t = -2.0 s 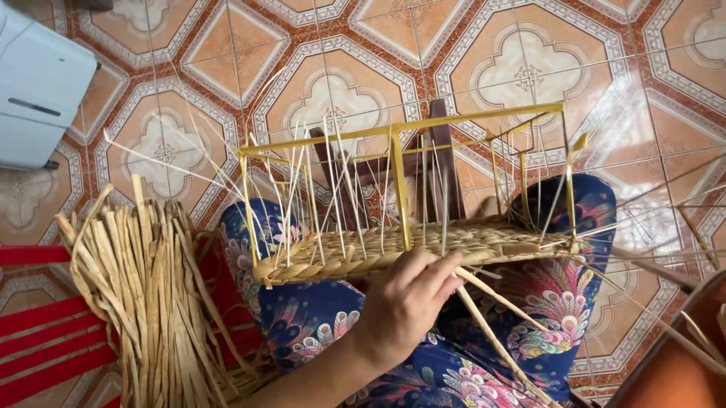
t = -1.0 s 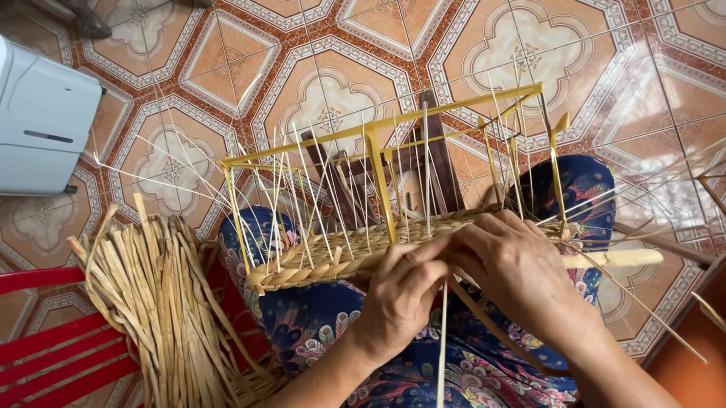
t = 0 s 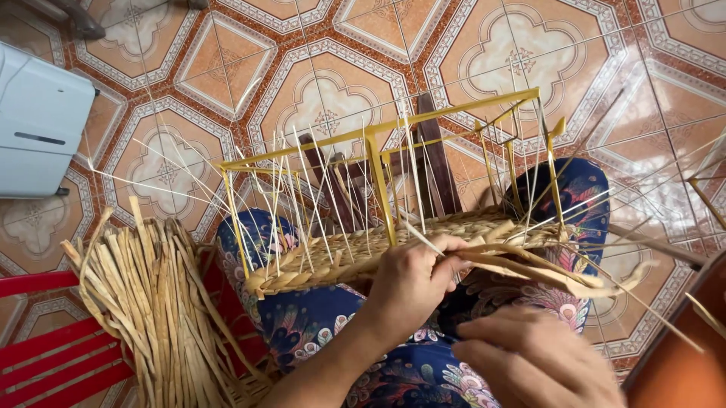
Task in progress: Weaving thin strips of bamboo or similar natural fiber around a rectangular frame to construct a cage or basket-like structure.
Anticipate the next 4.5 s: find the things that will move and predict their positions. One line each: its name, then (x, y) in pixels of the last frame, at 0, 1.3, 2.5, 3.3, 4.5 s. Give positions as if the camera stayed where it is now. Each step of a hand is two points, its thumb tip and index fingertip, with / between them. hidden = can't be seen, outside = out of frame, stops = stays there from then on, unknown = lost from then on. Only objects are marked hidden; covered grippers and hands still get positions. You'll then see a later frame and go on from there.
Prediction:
left hand: (465, 261)/(467, 249) (455, 263)/(457, 259) (463, 240)/(462, 245) (478, 274)/(459, 240) (473, 267)/(474, 255)
right hand: (475, 332)/(469, 314) (502, 257)/(499, 241) (484, 262)/(487, 230) (498, 255)/(502, 245) (523, 264)/(518, 239)

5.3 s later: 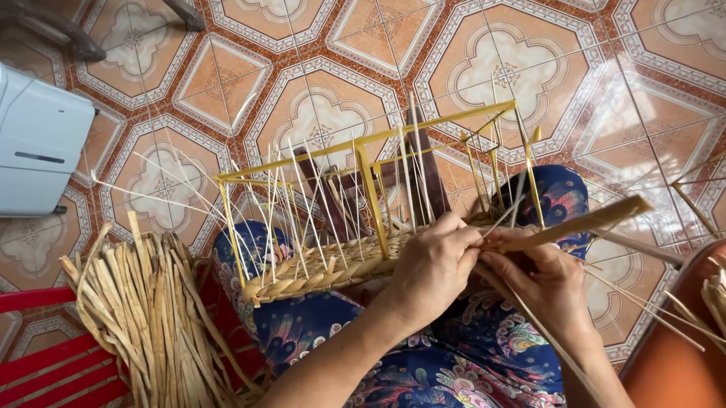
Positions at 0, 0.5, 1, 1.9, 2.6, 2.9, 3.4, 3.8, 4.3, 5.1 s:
left hand: (479, 250)/(476, 247) (490, 276)/(475, 248) (479, 240)/(472, 234) (481, 246)/(477, 244) (477, 244)/(475, 241) (481, 249)/(479, 242) (483, 233)/(479, 233) (496, 243)/(494, 238) (499, 230)/(495, 233) (494, 236)/(488, 237)
right hand: (492, 257)/(494, 238) (484, 248)/(496, 236) (498, 292)/(490, 287) (526, 329)/(521, 304) (508, 313)/(484, 305) (506, 252)/(506, 225) (510, 250)/(511, 214) (507, 247)/(519, 234) (523, 259)/(524, 253) (526, 145)/(520, 139)

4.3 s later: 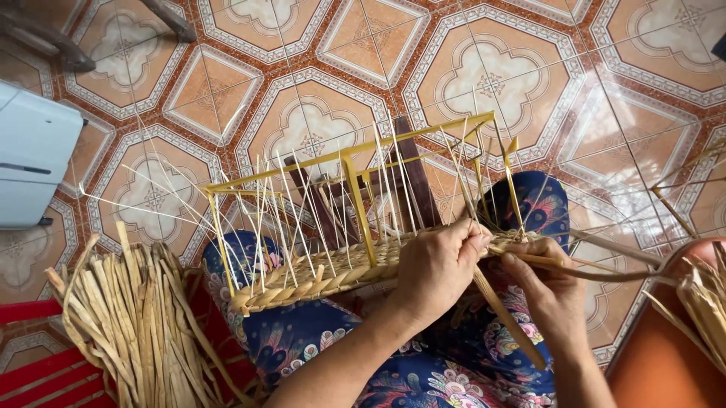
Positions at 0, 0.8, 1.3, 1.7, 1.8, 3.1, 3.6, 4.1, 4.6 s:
right hand: (513, 263)/(514, 256) (513, 150)/(507, 145) (513, 145)/(514, 139) (531, 161)/(510, 159) (518, 168)/(505, 170) (487, 92)/(486, 95) (486, 100)/(480, 107) (491, 91)/(474, 114) (499, 90)/(491, 102)

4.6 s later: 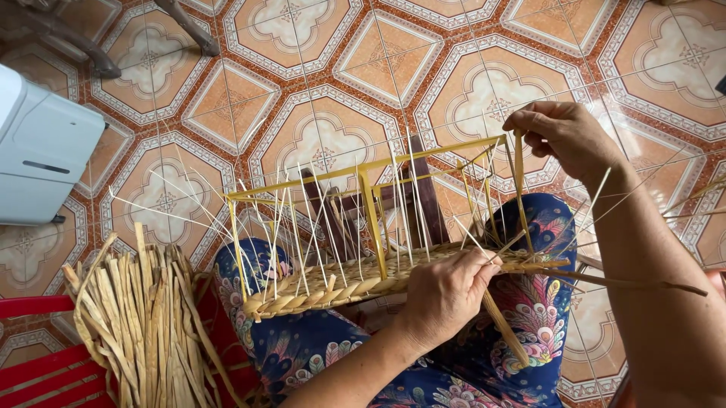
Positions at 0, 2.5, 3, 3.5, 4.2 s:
yellow-framed woven basket: (377, 231) hidden hidden (439, 212) (370, 244)
long dried fiber strip: hidden hidden hidden (158, 331) (121, 356)
left hand: (499, 265)/(492, 261) (159, 351)/(157, 347) (193, 339)/(201, 337) (164, 334)/(164, 335) (129, 339)/(140, 343)

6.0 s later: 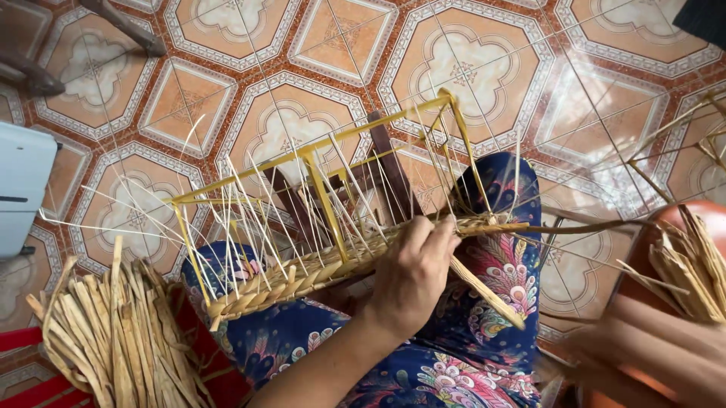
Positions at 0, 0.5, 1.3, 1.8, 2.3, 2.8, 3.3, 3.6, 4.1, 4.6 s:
yellow-framed woven basket: (338, 218) (334, 218) (330, 221) (330, 225) (329, 227) (334, 225) (333, 227) (331, 241) (333, 220) (332, 217)
long dried fiber strip: (567, 360) (637, 302) (626, 296) (640, 316) (615, 281) (625, 273) (631, 293) (624, 277) (557, 327) (552, 331)
left hand: (459, 243)/(453, 217) (454, 257)/(447, 255) (449, 229)/(441, 232) (465, 259)/(463, 252) (454, 241)/(448, 237) (456, 241)/(449, 238) (452, 246)/(446, 243) (459, 257)/(453, 253) (448, 233)/(441, 233) (455, 221)/(457, 226)
right hand: (545, 314)/(527, 293) (479, 252)/(473, 236) (481, 279)/(492, 267) (504, 265)/(506, 246) (465, 261)/(494, 210) (488, 238)/(483, 227) (496, 183)/(487, 192) (441, 159)/(447, 163) (504, 217)/(484, 214) (488, 238)/(480, 216)

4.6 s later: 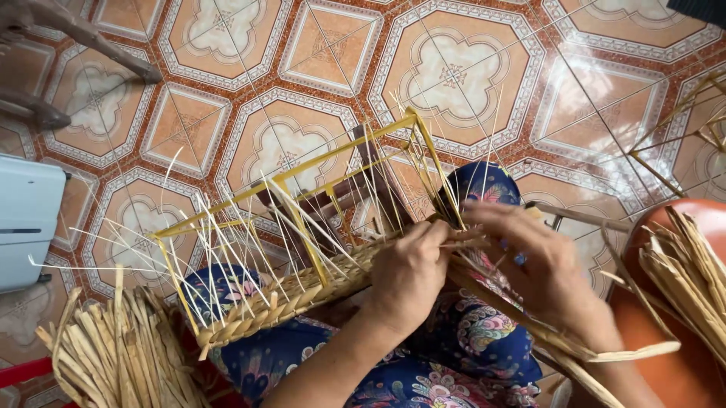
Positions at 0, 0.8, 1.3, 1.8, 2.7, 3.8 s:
long dried fiber strip: (550, 342) (558, 340) (643, 291) (666, 297) (522, 176) (523, 220)
left hand: (444, 233)/(447, 237) (458, 231)/(456, 225) (450, 228)/(449, 224) (459, 236)/(457, 233) (458, 231)/(450, 233) (454, 229)/(452, 233)
right hand: (474, 252)/(464, 230) (473, 321)/(478, 320) (495, 261)/(473, 237) (503, 255)/(494, 224) (496, 253)/(520, 207) (496, 246)/(499, 241)

